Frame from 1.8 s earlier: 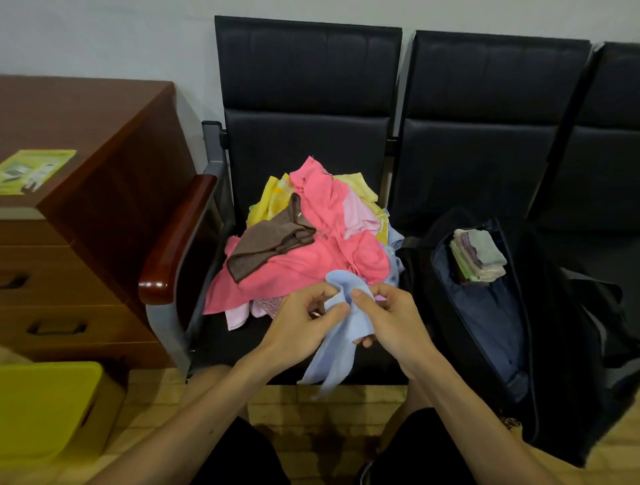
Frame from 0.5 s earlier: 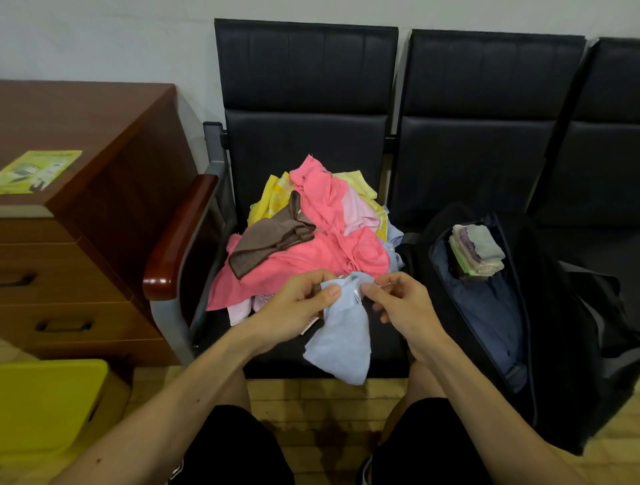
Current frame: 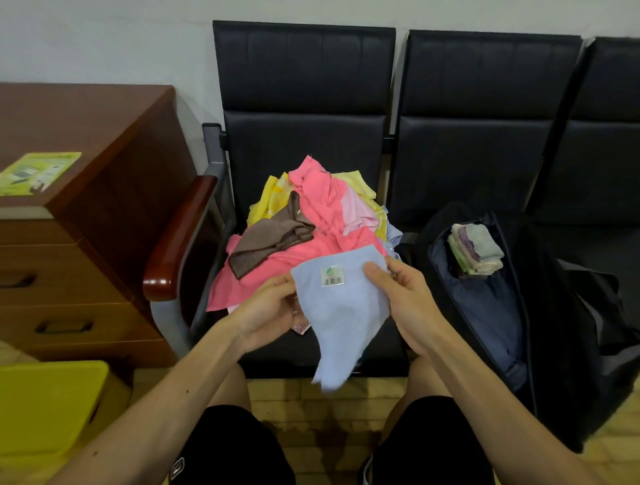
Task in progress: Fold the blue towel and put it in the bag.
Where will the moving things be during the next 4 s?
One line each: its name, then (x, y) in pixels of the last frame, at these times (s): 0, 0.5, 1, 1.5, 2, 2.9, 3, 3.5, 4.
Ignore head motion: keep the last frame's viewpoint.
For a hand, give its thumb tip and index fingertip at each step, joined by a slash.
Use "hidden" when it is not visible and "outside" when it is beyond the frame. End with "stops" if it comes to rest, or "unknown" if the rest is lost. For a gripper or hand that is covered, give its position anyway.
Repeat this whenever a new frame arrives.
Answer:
light blue towel: (342, 308) (351, 325) (325, 350) (340, 369) (343, 355) (359, 260) (360, 282) (352, 316) (361, 359)
left hand: (313, 278)/(330, 277) (329, 288)/(332, 291) (307, 276)/(311, 274) (294, 299)/(335, 324) (316, 331)/(327, 329) (287, 238)/(324, 244) (296, 234)/(326, 251) (319, 261)/(333, 254) (338, 354)/(345, 343)
right hand: (367, 265)/(355, 266) (372, 282)/(371, 274) (350, 344)/(330, 320) (337, 332)/(324, 323) (362, 339)/(354, 336) (416, 230)/(404, 231) (416, 221)/(404, 197) (373, 307)/(362, 288) (376, 351)/(371, 336)

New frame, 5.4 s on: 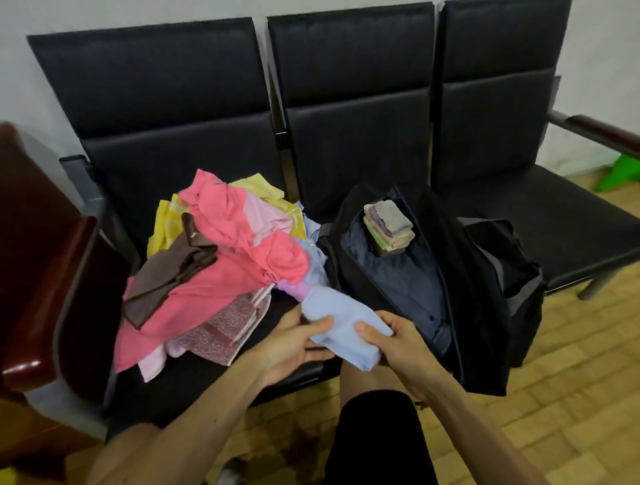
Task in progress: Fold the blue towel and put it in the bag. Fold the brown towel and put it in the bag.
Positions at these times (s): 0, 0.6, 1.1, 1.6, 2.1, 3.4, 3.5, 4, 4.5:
light blue towel: (345, 325) (392, 217) stops
brown towel: (170, 273) (170, 273) (170, 273) (170, 273) (187, 257) (200, 235) (207, 277) (257, 360) (267, 370)
left hand: (335, 321)/(332, 309) (384, 214)/(376, 205) (392, 210)/(378, 202) (337, 225)/(337, 220) (188, 270)/(184, 261) (113, 245)/(111, 245) (111, 296)/(108, 294) (122, 361)/(130, 370) (174, 363)/(184, 361)
right hand: (356, 322)/(355, 327) (402, 231)/(407, 238) (406, 218)/(415, 223) (369, 218)/(375, 220) (214, 256)/(203, 251) (129, 51)/(122, 59) (212, 135)/(204, 140) (331, 302)/(326, 304) (318, 314)/(312, 314)

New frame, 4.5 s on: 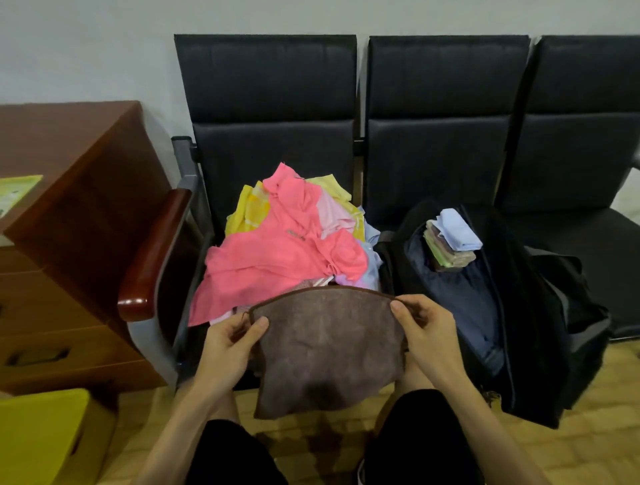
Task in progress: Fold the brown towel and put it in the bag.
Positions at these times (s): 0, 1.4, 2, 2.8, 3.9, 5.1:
brown towel: (330, 348) (327, 360) (344, 348) (351, 375) (348, 322) (349, 337)
left hand: (264, 321)/(272, 321) (330, 325)/(338, 318) (314, 283)/(319, 303) (331, 348)/(331, 340) (306, 276)/(329, 287) (328, 324)/(329, 316)
right hand: (394, 304)/(390, 303) (335, 312)/(324, 308) (369, 334)/(362, 325) (362, 327)/(352, 322) (386, 261)/(370, 250) (366, 334)/(368, 311)

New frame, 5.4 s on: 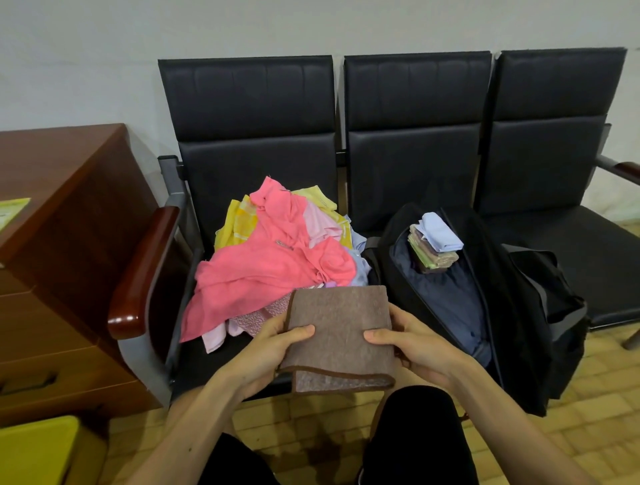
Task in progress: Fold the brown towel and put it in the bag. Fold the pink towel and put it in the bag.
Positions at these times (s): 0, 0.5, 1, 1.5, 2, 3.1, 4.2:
brown towel: (340, 337) (345, 362) (341, 391) (380, 324) (439, 270) (438, 227) (445, 233)
left hand: (316, 328)/(320, 316) (307, 352)/(311, 355) (312, 358)/(344, 345) (364, 314)/(371, 318) (431, 268)/(424, 264) (437, 227)/(420, 227) (272, 300)/(277, 282)
right hand: (360, 336)/(358, 302) (389, 351)/(364, 343) (350, 409)/(356, 397) (376, 341)/(374, 324) (428, 292)/(446, 266) (433, 238)/(444, 230) (299, 293)/(300, 282)

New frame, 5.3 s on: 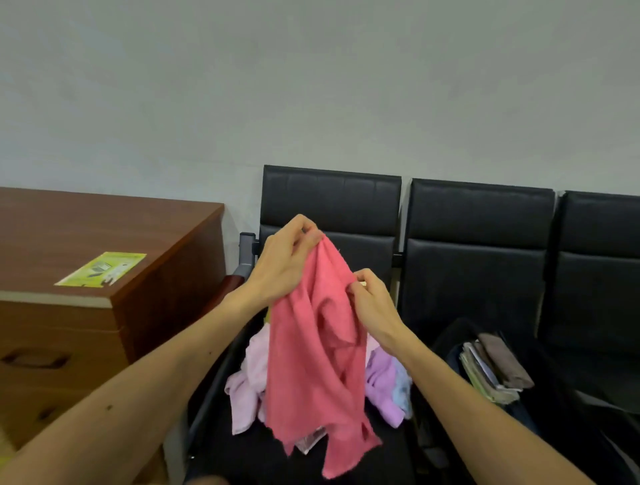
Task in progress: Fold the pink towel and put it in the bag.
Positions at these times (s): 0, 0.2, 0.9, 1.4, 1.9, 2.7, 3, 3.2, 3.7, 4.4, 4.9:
bright pink towel: (318, 355) (319, 359) (323, 347) (310, 362) (334, 379) (370, 395) (363, 424) (362, 435) (356, 440) (341, 472) outside
left hand: (317, 230)/(317, 242) (318, 217)/(324, 229) (333, 223)/(338, 235) (311, 240)/(312, 248) (325, 277)/(325, 281) (378, 327)/(393, 290) (312, 352)/(322, 354) (309, 370)/(287, 364) (278, 340)/(282, 351) (299, 385)/(301, 410) (341, 441)/(354, 439)
right hand: (352, 286)/(348, 291) (355, 279)/(352, 290) outside/(329, 390) (295, 462)/(323, 388) (380, 319)/(364, 317) (377, 282)/(392, 285) (405, 309)/(418, 307) (423, 344)/(446, 335) (453, 372)/(480, 403) (400, 417)/(388, 426) (363, 432)/(351, 442)

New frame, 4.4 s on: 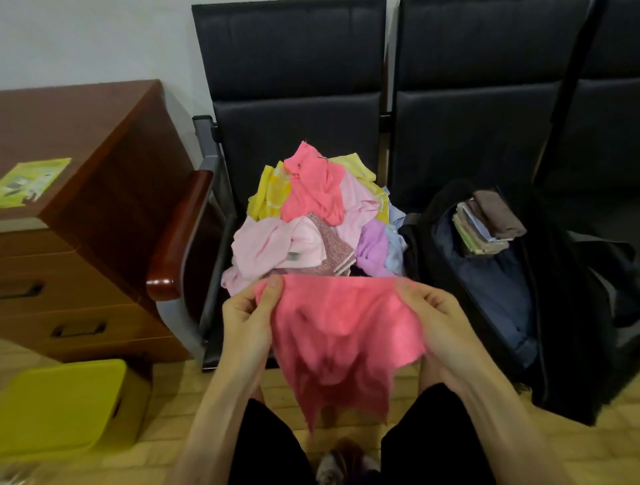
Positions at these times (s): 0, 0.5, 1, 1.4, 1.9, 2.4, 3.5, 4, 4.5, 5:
bright pink towel: (340, 335) (338, 350) (332, 360) (330, 332) (333, 249) (355, 258) (356, 281) (359, 305) (360, 302) (310, 333)
left hand: (279, 273)/(288, 295) (330, 317)/(344, 312) (345, 331)/(350, 308) (336, 263)/(349, 267) (278, 143)/(299, 157) (289, 117)/(312, 125) (298, 231)/(327, 249) (336, 309)/(355, 311) (335, 313)/(347, 309) (315, 243)/(337, 247)
right hand: (391, 286)/(378, 296) (353, 304)/(342, 314) (349, 305)/(337, 311) (362, 296)/(375, 289) (395, 133)/(376, 138) (398, 139)/(375, 165) (402, 175)/(351, 178) (444, 165)/(386, 172) (443, 172)/(402, 184) (366, 298)/(323, 302)

